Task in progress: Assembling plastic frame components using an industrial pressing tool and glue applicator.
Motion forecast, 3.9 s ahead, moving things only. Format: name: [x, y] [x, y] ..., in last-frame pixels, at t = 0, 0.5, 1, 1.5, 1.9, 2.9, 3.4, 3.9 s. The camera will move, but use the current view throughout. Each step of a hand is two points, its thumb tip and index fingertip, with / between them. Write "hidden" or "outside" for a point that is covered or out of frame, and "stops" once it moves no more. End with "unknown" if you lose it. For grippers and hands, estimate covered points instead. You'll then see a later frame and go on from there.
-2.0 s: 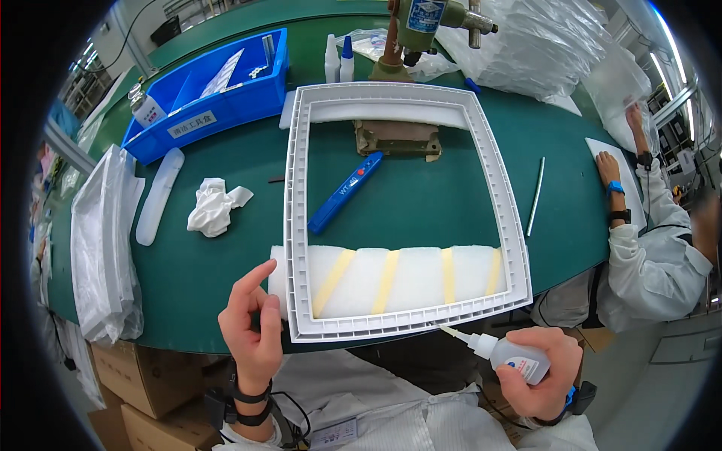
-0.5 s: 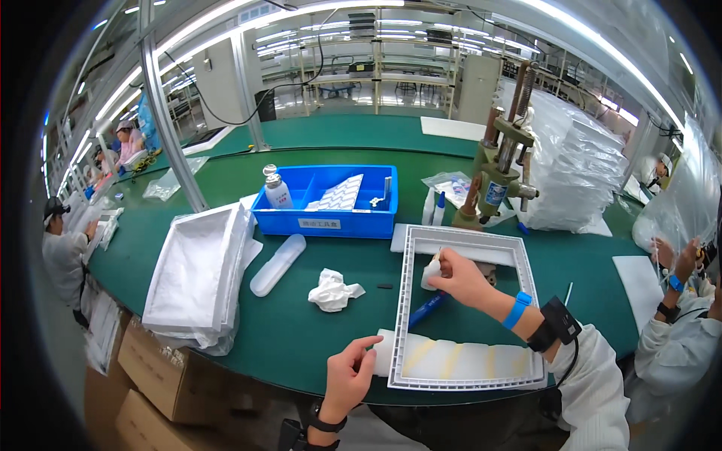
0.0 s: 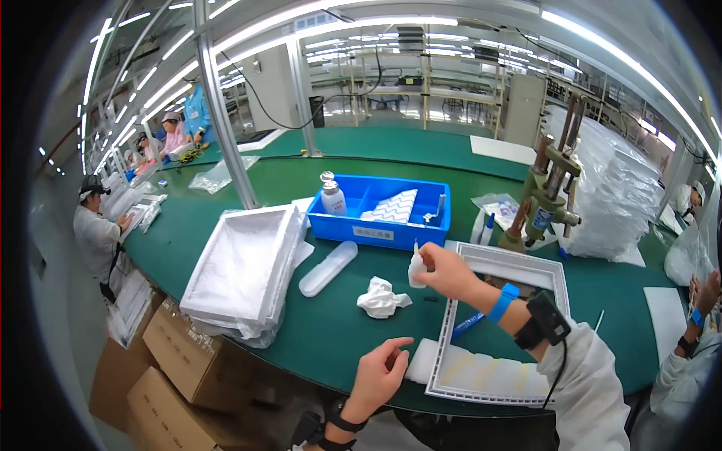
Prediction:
white rectangular plastic frame: [500, 324] [500, 324] [500, 324] [500, 324] [509, 325] [598, 344] [635, 326] [637, 313]
small white glue bottle: [417, 268] [404, 270] [404, 273] [403, 275] [403, 275] [403, 275] hidden hidden
crumpled white cloth: [381, 299] [377, 227] [421, 252] [419, 252] [432, 245] [410, 250] stops
left hand: [404, 352]/[407, 339] [372, 245]/[371, 233] [406, 246]/[408, 241] [411, 249]/[408, 240] [422, 246]/[416, 229] [398, 291]/[408, 283] [407, 291]/[417, 286] [408, 289]/[419, 283]
right hand: [416, 274]/[421, 258] [400, 275]/[405, 261] [402, 276]/[401, 258] [420, 287]/[422, 264] [479, 395]/[479, 357] [586, 418]/[587, 411] [626, 373]/[630, 365] [610, 352]/[612, 341]

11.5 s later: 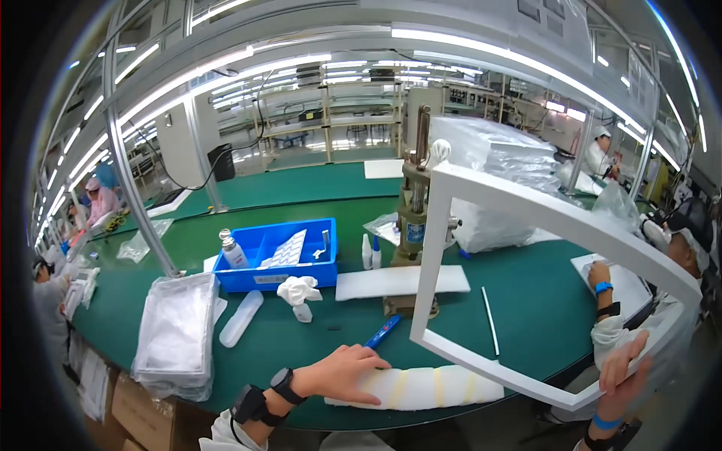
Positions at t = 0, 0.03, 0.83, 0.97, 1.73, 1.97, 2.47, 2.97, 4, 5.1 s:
white rectangular plastic frame: [547, 282] [549, 282] [439, 348] [444, 336] [434, 343] [433, 340] stops
blue pen-shaped tool: [382, 331] [382, 331] [382, 331] [382, 331] [382, 331] [382, 331] [382, 331] [371, 338] [335, 351] [342, 332]
thin white strip: [491, 320] [491, 320] [491, 320] [491, 320] [491, 320] [491, 320] [491, 320] [491, 320] [499, 314] [486, 294]
left hand: [380, 399]/[386, 364] [380, 399]/[385, 367] [387, 378]/[389, 370] [387, 379]/[388, 372] [364, 369]/[370, 368] [360, 364]/[364, 363] [354, 360]/[354, 356] [357, 358]/[351, 347] [330, 333]/[331, 328] [340, 344]/[345, 329]
right hand: [646, 356]/[633, 351] [648, 357]/[634, 351] [446, 422]/[461, 409] [442, 414]/[460, 403] [435, 418]/[431, 404] [430, 417]/[425, 400] [424, 421]/[413, 401] [524, 311]/[520, 309] [496, 288]/[493, 292] [485, 293]/[485, 295]

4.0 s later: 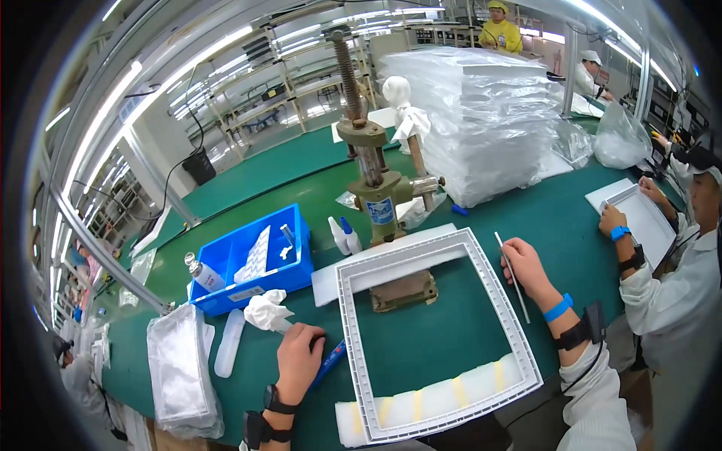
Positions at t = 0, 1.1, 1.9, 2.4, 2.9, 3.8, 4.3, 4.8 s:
blue pen-shaped tool: [328, 363] [327, 344] [369, 358] [398, 363] [397, 362] [333, 368] stops
thin white strip: [512, 276] [494, 254] [491, 292] [487, 312] [484, 314] [499, 280] [489, 290] [484, 302]
left hand: [321, 341]/[320, 335] [331, 354]/[332, 337] [369, 367]/[368, 349] [394, 376]/[393, 358] [393, 375]/[392, 357] [302, 356]/[300, 343] [437, 305]/[443, 292] [435, 323]/[438, 314]
right hand: [504, 247]/[501, 252] [492, 256]/[492, 256] [469, 308]/[459, 303] [462, 335]/[452, 329] [460, 337]/[450, 331] [480, 284]/[477, 273] [469, 302]/[463, 292] [465, 317]/[455, 305]

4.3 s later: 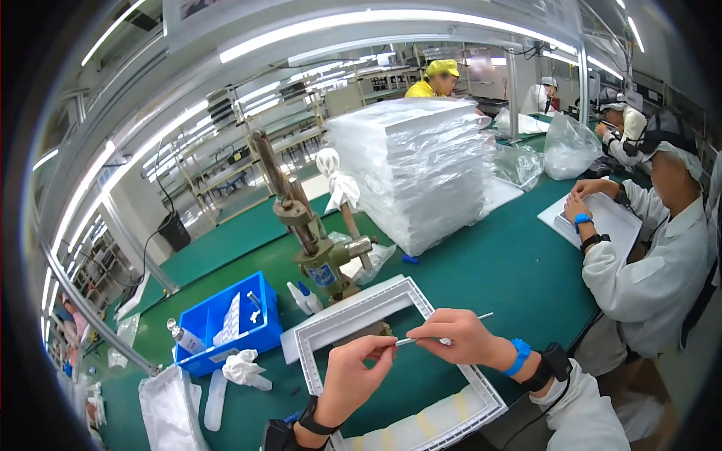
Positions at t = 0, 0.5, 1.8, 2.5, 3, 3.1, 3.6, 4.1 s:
thin white strip: [443, 329] [442, 339] [450, 359] [451, 357] [462, 338] [460, 324] [462, 306] [459, 307]
left hand: [390, 350]/[394, 338] [390, 366]/[392, 358] [394, 401]/[395, 394] [398, 402]/[401, 396] [321, 342]/[321, 338] [321, 333]/[322, 329] [311, 319]/[313, 318] [334, 304]/[332, 303]
right hand: [422, 343]/[413, 335] [418, 357]/[406, 348] [423, 386]/[413, 385] [431, 390]/[416, 389] [445, 356]/[433, 350] [444, 335]/[433, 328] [443, 309]/[434, 301] [439, 310]/[430, 301]

